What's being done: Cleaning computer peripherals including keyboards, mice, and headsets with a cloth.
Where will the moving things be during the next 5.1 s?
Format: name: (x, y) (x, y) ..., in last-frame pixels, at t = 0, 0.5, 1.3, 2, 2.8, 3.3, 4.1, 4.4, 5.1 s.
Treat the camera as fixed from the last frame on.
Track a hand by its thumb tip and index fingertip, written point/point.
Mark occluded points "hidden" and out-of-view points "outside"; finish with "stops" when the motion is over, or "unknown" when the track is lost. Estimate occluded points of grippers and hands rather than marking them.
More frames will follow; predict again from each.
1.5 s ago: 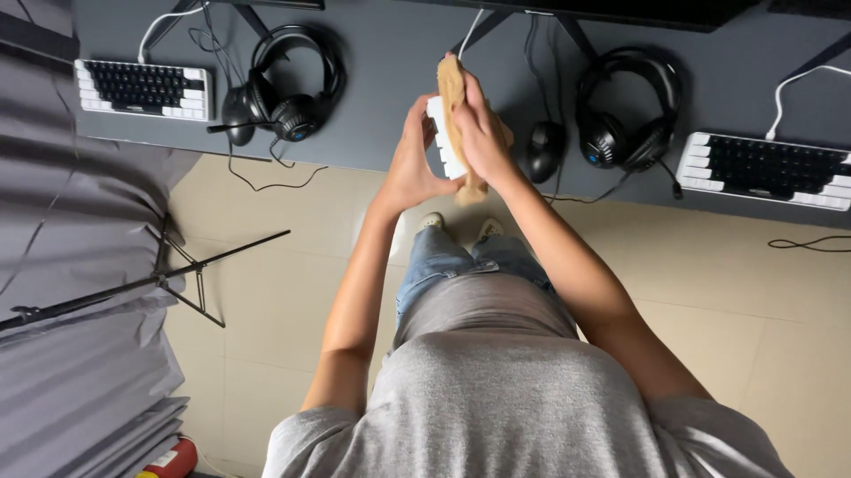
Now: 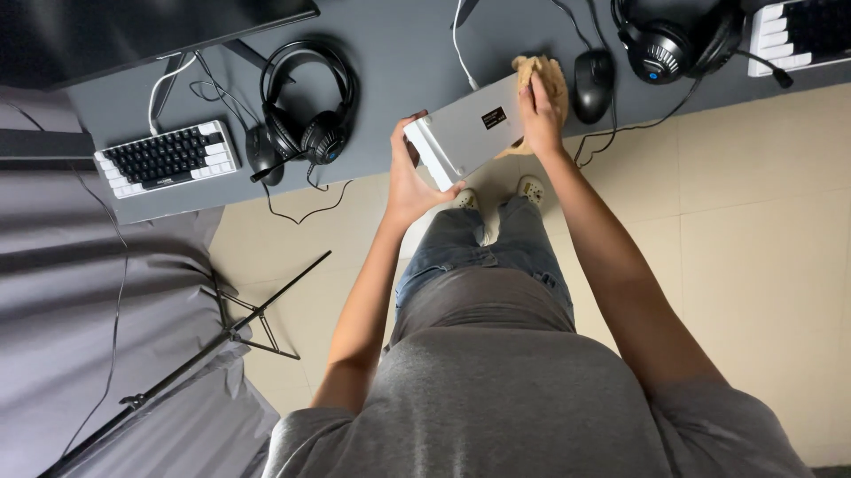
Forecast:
tan cleaning cloth: (543, 90) (525, 112) (594, 125) (656, 93) (672, 62) (559, 64) (509, 51) (498, 53) (527, 82)
white and black keyboard: (472, 130) (470, 132) (506, 116) (486, 111) (471, 95) stops
left hand: (466, 184)/(416, 115) (474, 177)/(418, 108) (546, 127)/(520, 29) (542, 128)/(528, 58) outside (562, 30)/(561, 29) (493, 92)/(505, 98) (480, 90)/(489, 90) (501, 51)/(506, 48)
right hand: (524, 88)/(533, 69) (503, 133)/(511, 105) (636, 124)/(614, 95) (699, 80)/(661, 66) (714, 40)/(668, 36) (557, 9)/(538, 17) outside outside (534, 58)/(519, 62)

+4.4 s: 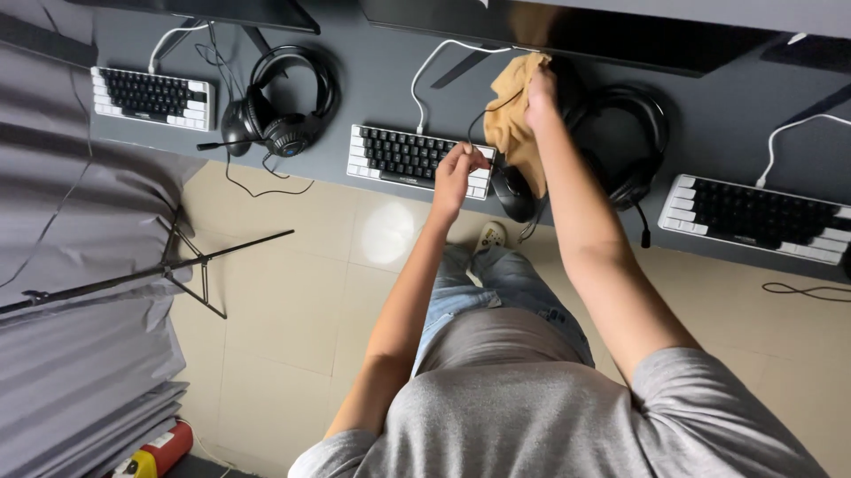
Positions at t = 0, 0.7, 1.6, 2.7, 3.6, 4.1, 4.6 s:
tan cleaning cloth: (513, 117) (518, 160) (539, 205) (613, 187) (611, 224) (653, 201) (609, 202)
black wired mouse: (513, 193) (513, 193) (530, 248) (579, 229) (615, 195) (628, 249) (598, 206)
left hand: (468, 153)/(476, 156) (499, 128)/(507, 127) (571, 113)/(581, 132) (595, 199)/(595, 198) (594, 189)/(610, 177) (637, 228)/(652, 192) (583, 175)/(583, 164)
right hand: (539, 59)/(525, 59) (532, 143)/(519, 140) (555, 195)/(544, 190) (618, 201)/(626, 184) (587, 250)/(602, 229) (651, 211)/(675, 185) (604, 209)/(613, 195)

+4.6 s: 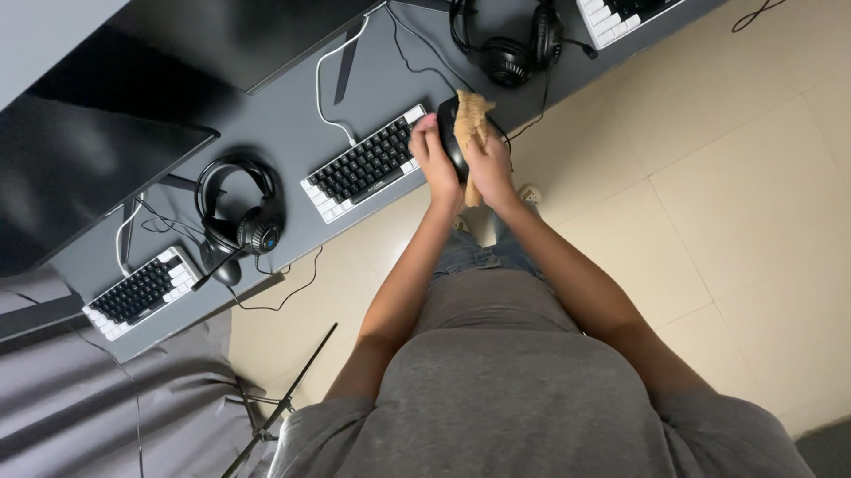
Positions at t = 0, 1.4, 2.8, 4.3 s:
tan cleaning cloth: (471, 127) (507, 171) (448, 100) (476, 138)
black wired mouse: (453, 135) (429, 136) (400, 147) (400, 147)
left hand: (428, 124)/(425, 118) (422, 123)/(400, 124) (427, 117)/(433, 115) (439, 119)/(450, 114)
right hand: (470, 136)/(471, 121) (514, 153)/(500, 159) (440, 86)/(430, 85) (472, 118)/(458, 116)

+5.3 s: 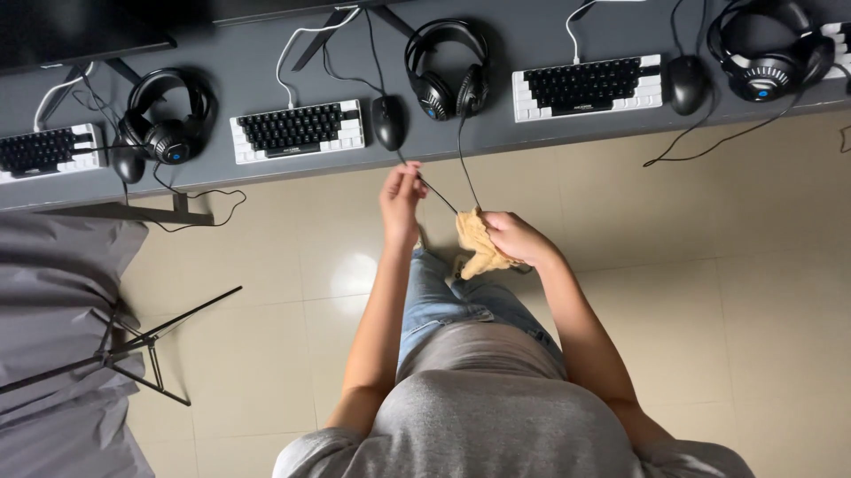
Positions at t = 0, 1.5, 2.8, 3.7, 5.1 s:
tan cleaning cloth: (480, 243) (476, 221) (483, 192) (472, 196) (492, 220)
black wired headset: (447, 72) (447, 72) (447, 72) (447, 72) (448, 173)
left hand: (412, 170)/(418, 170) (424, 162)/(435, 154) (463, 200)/(467, 189) (473, 209)/(461, 200) (448, 150)/(465, 142)
right hand: (487, 228)/(474, 225) (484, 219)/(473, 213) (509, 188)/(493, 185) (479, 186)/(468, 181) (502, 210)/(491, 204)

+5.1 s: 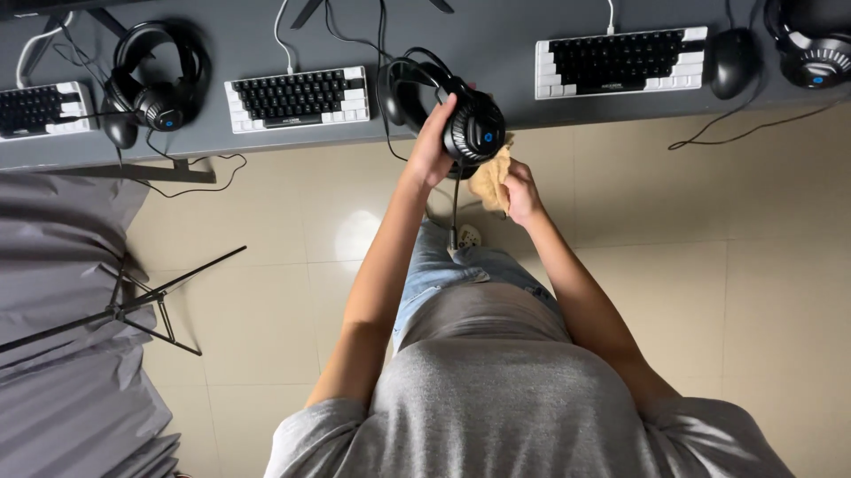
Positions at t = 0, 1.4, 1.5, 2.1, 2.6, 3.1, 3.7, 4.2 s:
tan cleaning cloth: (492, 179) (493, 103) (484, 116) (492, 111) (498, 127) (507, 124) (494, 187) (543, 156)
black wired headset: (449, 113) (473, 113) (462, 96) (481, 136) (490, 192) (502, 193) (465, 131) (509, 111)
left hand: (449, 100)/(467, 93) (464, 98)/(494, 99) (450, 86)/(482, 91) (497, 144)/(488, 150) (495, 222)/(489, 196) (474, 230)/(481, 208) (416, 158)/(429, 142) (434, 127)/(421, 94)
right hand: (503, 169)/(492, 163) (500, 128)/(512, 98) (478, 156)/(492, 117) (499, 122)/(497, 67) (508, 129)/(506, 113) (527, 110)/(502, 104) (510, 149)/(471, 142) (559, 127)/(524, 121)

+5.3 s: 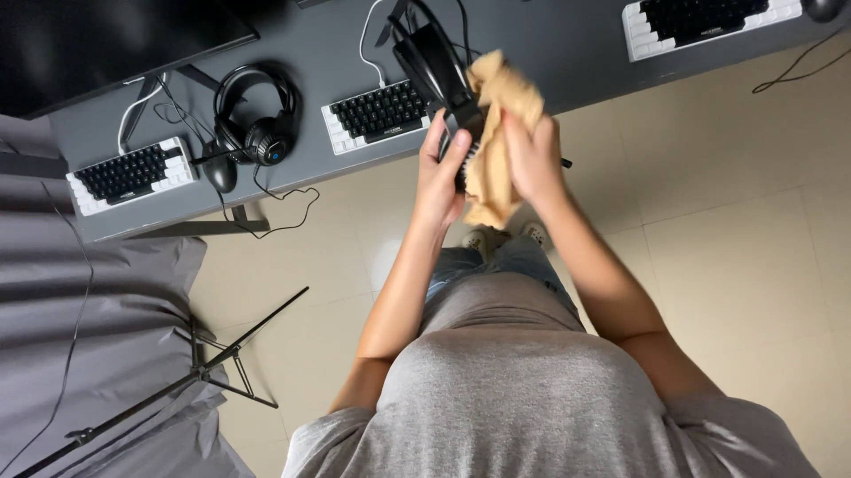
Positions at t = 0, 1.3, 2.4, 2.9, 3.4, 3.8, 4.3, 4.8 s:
tan cleaning cloth: (499, 135) (496, 194) (449, 175) (464, 167) (526, 197) (538, 132) (505, 116) (501, 156)
black wired headset: (447, 100) (516, 134) (467, 110) (471, 88) (489, 118) (460, 117) (454, 102) (513, 94)
left hand: (464, 134)/(461, 107) (484, 164)/(461, 126) (419, 148)/(405, 126) (424, 126)/(417, 109) (416, 129)/(441, 128) (422, 129)/(446, 126) (416, 124)/(406, 116) (459, 141)/(450, 120)
right hand: (503, 107)/(497, 83) (456, 154)/(446, 151) (448, 204)/(457, 163) (441, 186)/(454, 142) (534, 113)/(515, 110) (579, 81)/(552, 80) (543, 112)/(504, 94) (475, 128)/(469, 111)

